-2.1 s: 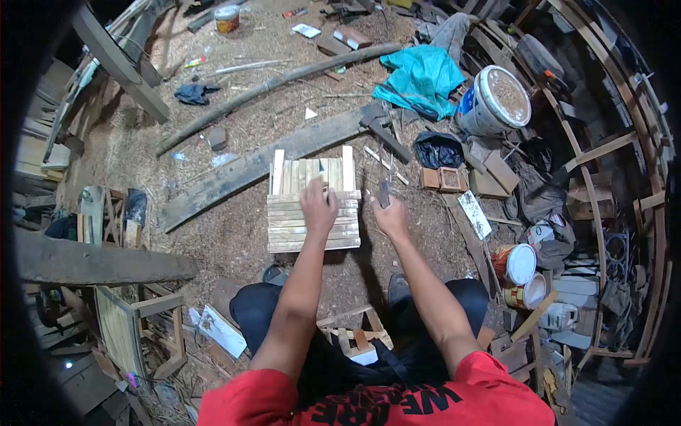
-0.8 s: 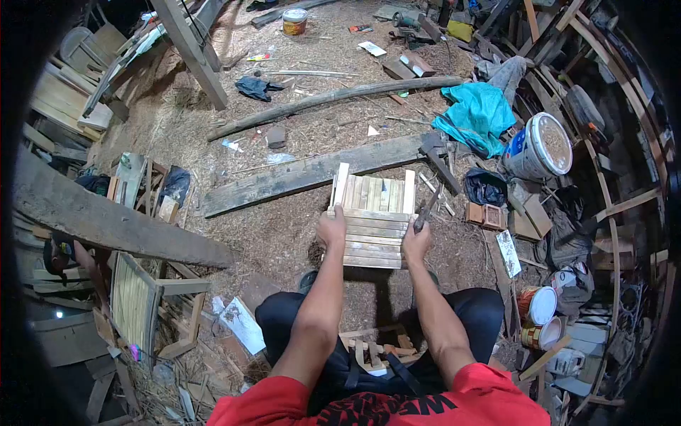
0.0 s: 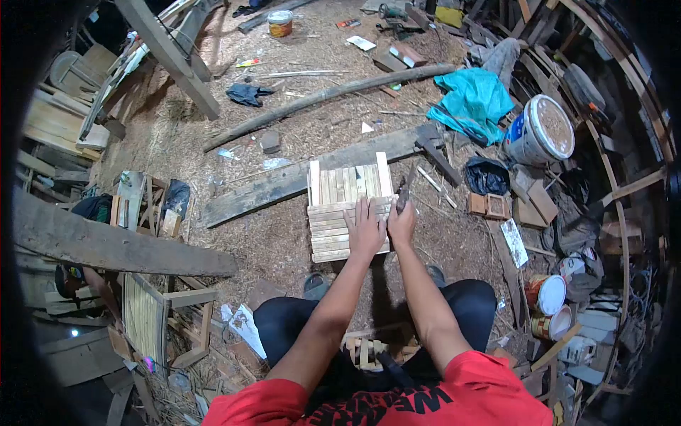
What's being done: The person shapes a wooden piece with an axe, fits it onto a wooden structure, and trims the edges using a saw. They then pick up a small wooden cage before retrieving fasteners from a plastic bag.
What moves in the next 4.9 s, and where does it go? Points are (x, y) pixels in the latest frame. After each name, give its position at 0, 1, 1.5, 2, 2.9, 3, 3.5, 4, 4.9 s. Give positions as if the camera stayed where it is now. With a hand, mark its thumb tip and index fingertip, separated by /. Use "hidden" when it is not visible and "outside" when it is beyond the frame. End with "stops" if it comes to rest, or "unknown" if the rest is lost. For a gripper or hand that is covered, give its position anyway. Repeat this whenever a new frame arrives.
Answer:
hand saw: (406, 189) (403, 238) (400, 234) (404, 225) (409, 242) (408, 233) (403, 241) (403, 212) (412, 190)
right hand: (393, 202)/(400, 203) (401, 253)/(401, 261) (396, 257)/(396, 266) (399, 242)/(401, 255) (407, 259)/(405, 266) (405, 247)/(404, 256) (399, 258)/(401, 267) (402, 220)/(402, 236) (414, 209)/(412, 220)

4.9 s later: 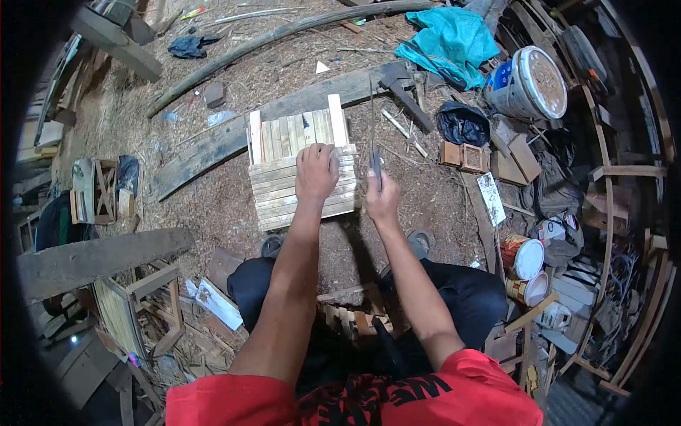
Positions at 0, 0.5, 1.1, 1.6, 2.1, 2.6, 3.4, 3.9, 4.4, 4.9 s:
hand saw: (373, 141) (386, 134) (409, 161) (415, 144) stops
left hand: (335, 158)/(333, 149) (333, 156)/(319, 143) (371, 131)/(369, 125) (463, 136)/(466, 133) (449, 133)/(455, 127) (455, 130)/(455, 122) (451, 128)/(451, 124) (449, 126)/(449, 123) (448, 127)/(446, 126) (456, 124)/(456, 121)
right hand: (372, 170)/(370, 182) (381, 163)/(389, 165) (409, 186)/(411, 184) (471, 143)/(471, 141) (459, 134)/(460, 132) (463, 131)/(463, 132) (457, 127)/(461, 128) (457, 128)/(461, 130) (456, 130)/(459, 130) (466, 128)/(466, 128)

